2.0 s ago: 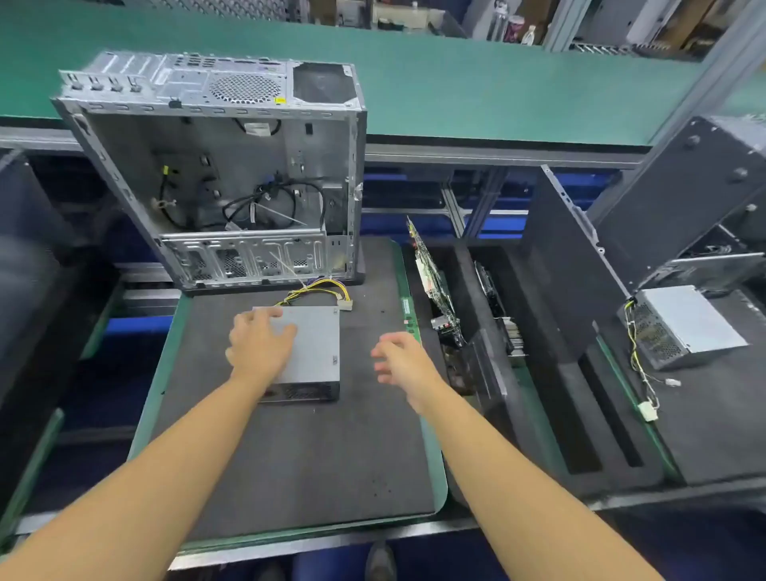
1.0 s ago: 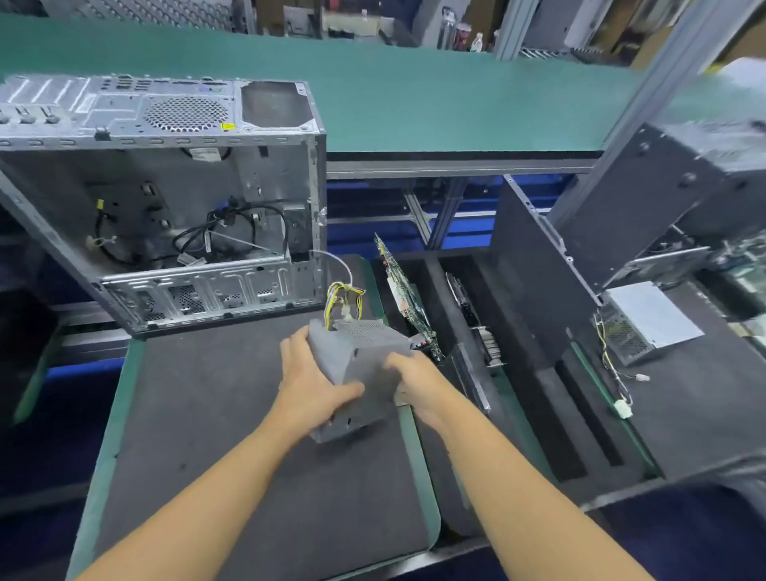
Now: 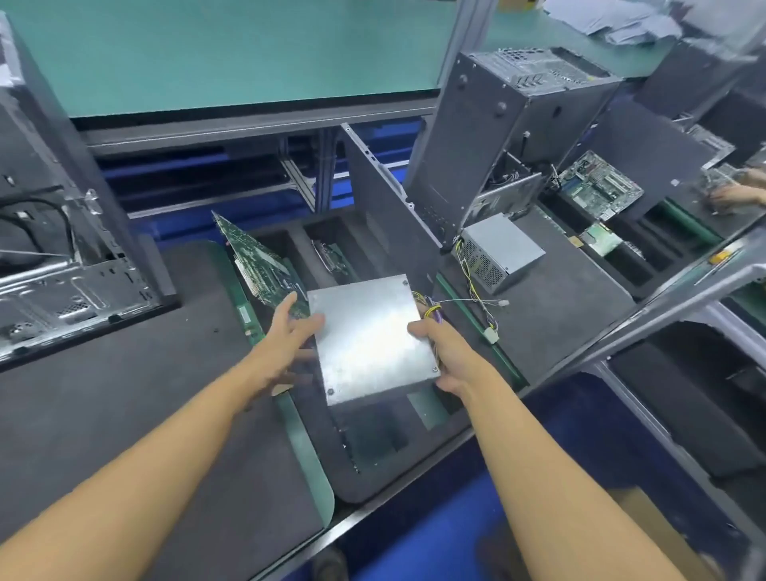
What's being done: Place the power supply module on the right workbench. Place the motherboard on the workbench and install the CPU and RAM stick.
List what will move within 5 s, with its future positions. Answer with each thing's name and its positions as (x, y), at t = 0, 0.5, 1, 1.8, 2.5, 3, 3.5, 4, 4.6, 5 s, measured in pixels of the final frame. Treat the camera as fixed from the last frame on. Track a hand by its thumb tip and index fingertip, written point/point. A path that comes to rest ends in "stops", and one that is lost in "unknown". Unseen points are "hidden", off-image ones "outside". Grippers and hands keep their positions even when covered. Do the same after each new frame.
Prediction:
gray metal power supply: (372, 339) (389, 338) (415, 344) (420, 368) (437, 373) stops
green motherboard: (261, 270) (261, 270) (261, 270) (261, 270) (261, 270) (243, 248) (229, 231) (259, 262) (191, 300) (187, 371)
left hand: (324, 308)/(304, 294) (404, 343)/(363, 307) (437, 398)/(421, 349) (360, 389)/(368, 386) (275, 369)/(286, 366) (178, 366)/(188, 359) (153, 379)/(166, 372) (149, 367)/(161, 362) (126, 379)/(138, 372) (122, 446)/(144, 437)
right hand: (403, 331)/(390, 308) (415, 310)/(419, 341) (393, 327)/(425, 326) (424, 386)/(426, 313) (353, 339)/(367, 326) (242, 262)/(254, 260) (237, 249)/(241, 241) (251, 230)/(247, 227) (176, 211)/(209, 229) (126, 296)/(138, 324)

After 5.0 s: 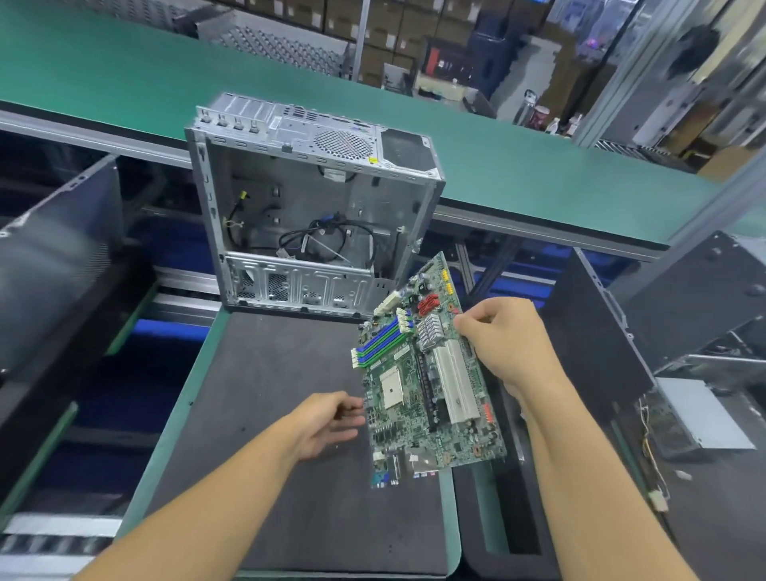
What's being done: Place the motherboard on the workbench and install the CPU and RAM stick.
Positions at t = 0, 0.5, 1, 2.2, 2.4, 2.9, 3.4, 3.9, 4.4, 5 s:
green motherboard: (425, 377) (330, 414) (320, 420) (328, 427) stops
square CPU chip: (444, 422) (444, 422) (444, 422) (444, 422) (444, 422) (444, 422) (444, 422) (440, 427) (361, 383) (300, 406)
left hand: (353, 405)/(363, 407) (261, 408)/(252, 412) (257, 402)/(249, 410) (227, 423)/(241, 424) (253, 403)/(258, 402) (271, 388)/(262, 388) (389, 373)/(398, 375) (375, 376)/(384, 376) (342, 385)/(343, 385) (301, 427)/(319, 394)
right hand: (458, 315)/(460, 335) (394, 390)/(398, 398) (384, 409)/(388, 421) (409, 434)/(403, 452) (404, 426)/(402, 433) (412, 412)/(409, 423) (459, 405)/(460, 402) (444, 435)/(445, 416) (355, 400)/(361, 381) (301, 412)/(295, 396)

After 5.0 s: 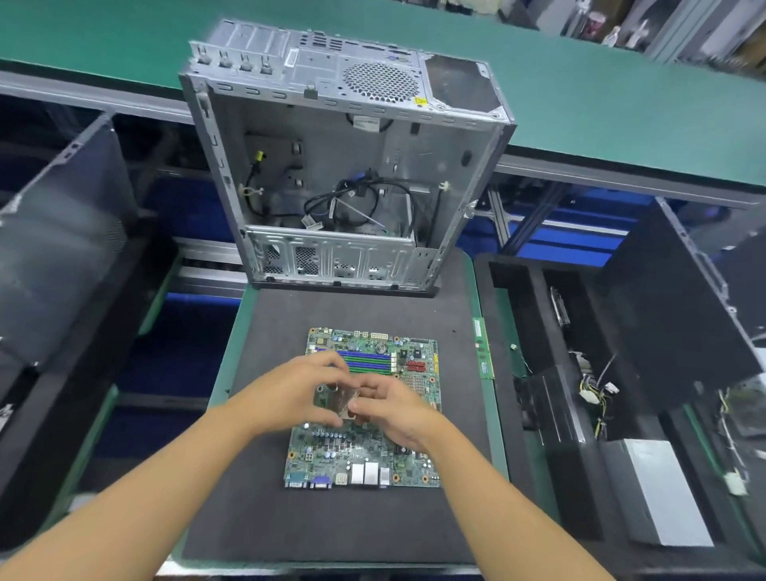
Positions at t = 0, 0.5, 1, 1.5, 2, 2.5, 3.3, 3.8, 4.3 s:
square CPU chip: (343, 400) (326, 395) (332, 396) (344, 399) (353, 405) (350, 405) (349, 405) (353, 399) (353, 410)
left hand: (346, 424)/(362, 385) (330, 413)/(332, 377) (335, 415)/(337, 379) (350, 411)/(354, 379) (363, 421)/(363, 386) (360, 421)/(357, 388) (359, 420)/(354, 391) (371, 404)/(344, 385) (356, 419)/(361, 393)
right hand: (344, 405)/(336, 386) (355, 420)/(367, 404) (367, 404)/(373, 415) (369, 365)/(370, 372) (368, 367)/(372, 377) (369, 368)/(373, 379) (369, 369)/(373, 382) (367, 372)/(370, 376) (365, 373)/(371, 376)

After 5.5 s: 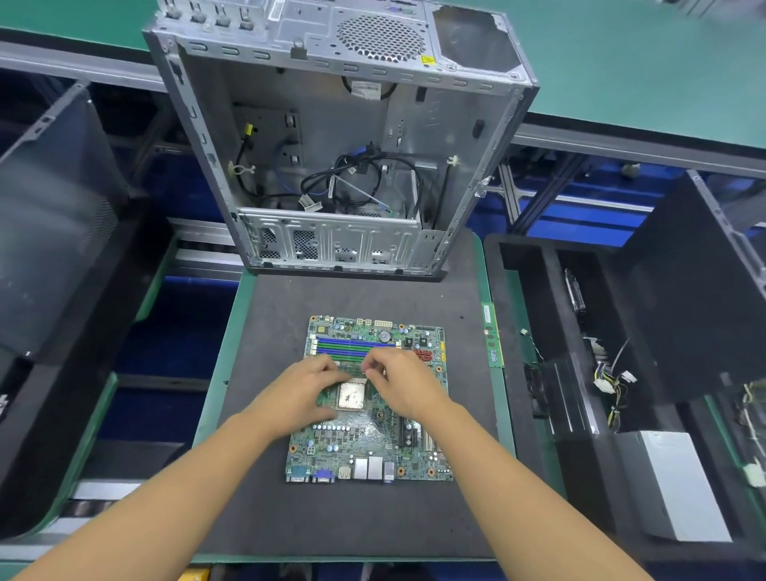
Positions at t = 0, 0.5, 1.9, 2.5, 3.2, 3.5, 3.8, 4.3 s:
left hand: (342, 412)/(353, 371) (363, 420)/(345, 386) (359, 407)/(355, 382) (363, 403)/(349, 374) (354, 414)/(354, 388) stops

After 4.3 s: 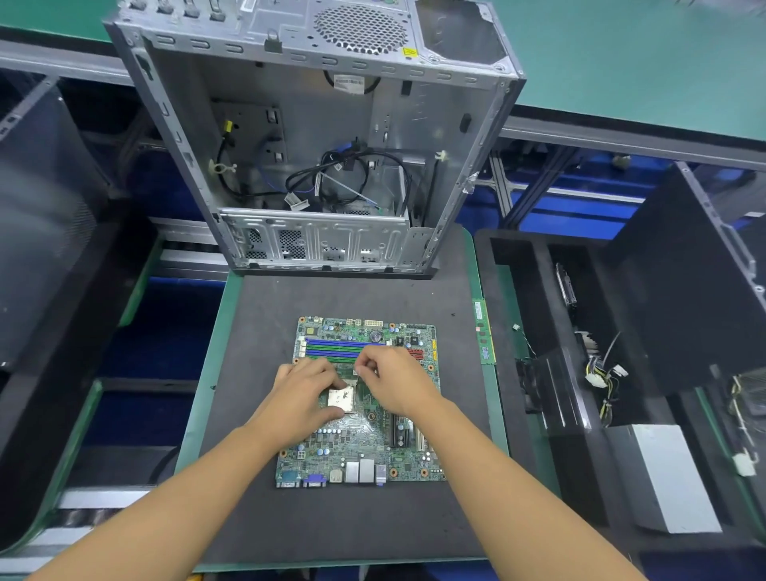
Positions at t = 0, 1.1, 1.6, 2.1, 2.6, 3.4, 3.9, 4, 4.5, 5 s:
left hand: (347, 412)/(345, 388) (348, 420)/(350, 399) (322, 390)/(343, 395) (311, 384)/(347, 396) (308, 388)/(343, 397) (341, 410)/(352, 380) (343, 410)/(349, 379) (344, 410)/(350, 379) (322, 400)/(332, 383) (335, 416)/(338, 409)
right hand: (360, 363)/(358, 367) (360, 369)/(357, 373) (359, 382)/(358, 390) (357, 399)/(365, 412) (355, 422)/(365, 427) (352, 425)/(359, 436) (379, 404)/(378, 413) (379, 401)/(378, 411) (348, 410)/(347, 383) (357, 413)/(354, 376)

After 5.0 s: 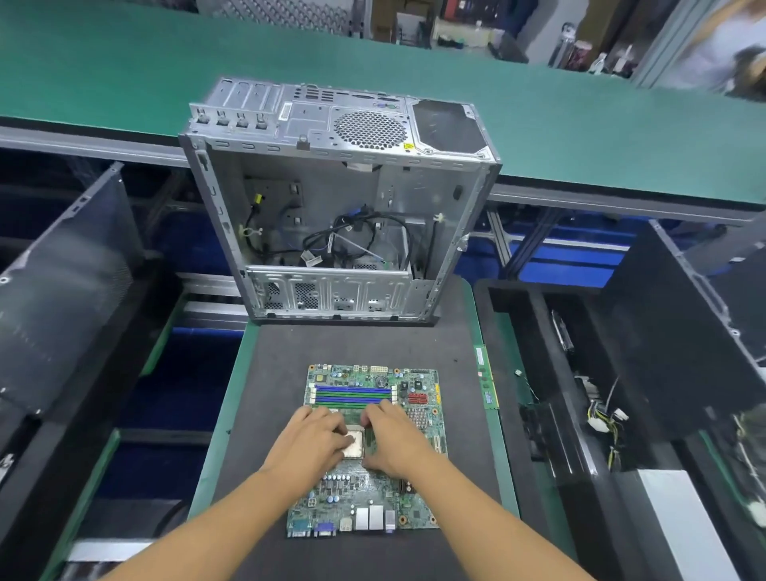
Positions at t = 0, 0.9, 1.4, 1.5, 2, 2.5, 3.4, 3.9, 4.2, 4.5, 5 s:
green RAM stick: (485, 376) (485, 376) (481, 366) (482, 365) (449, 354) (355, 388) (334, 423) (379, 361) (358, 362) (386, 346) (393, 348)
left hand: (344, 461)/(346, 454) (439, 405)/(433, 433) (434, 402)/(428, 433) (436, 402)/(433, 426) (401, 375)/(405, 369) (367, 393)/(374, 387) (337, 422)/(333, 435) (310, 383)/(310, 388) (308, 384)/(312, 389) (381, 387)/(387, 376) (399, 404)/(397, 388)
right hand: (365, 458)/(362, 421) (493, 389)/(498, 381) (487, 389)/(495, 386) (490, 388)/(493, 386) (453, 371)/(447, 369) (352, 415)/(342, 406) (374, 397)/(371, 402) (422, 364)/(416, 367) (399, 366)/(392, 367) (420, 367)/(414, 367) (429, 371)/(423, 370)

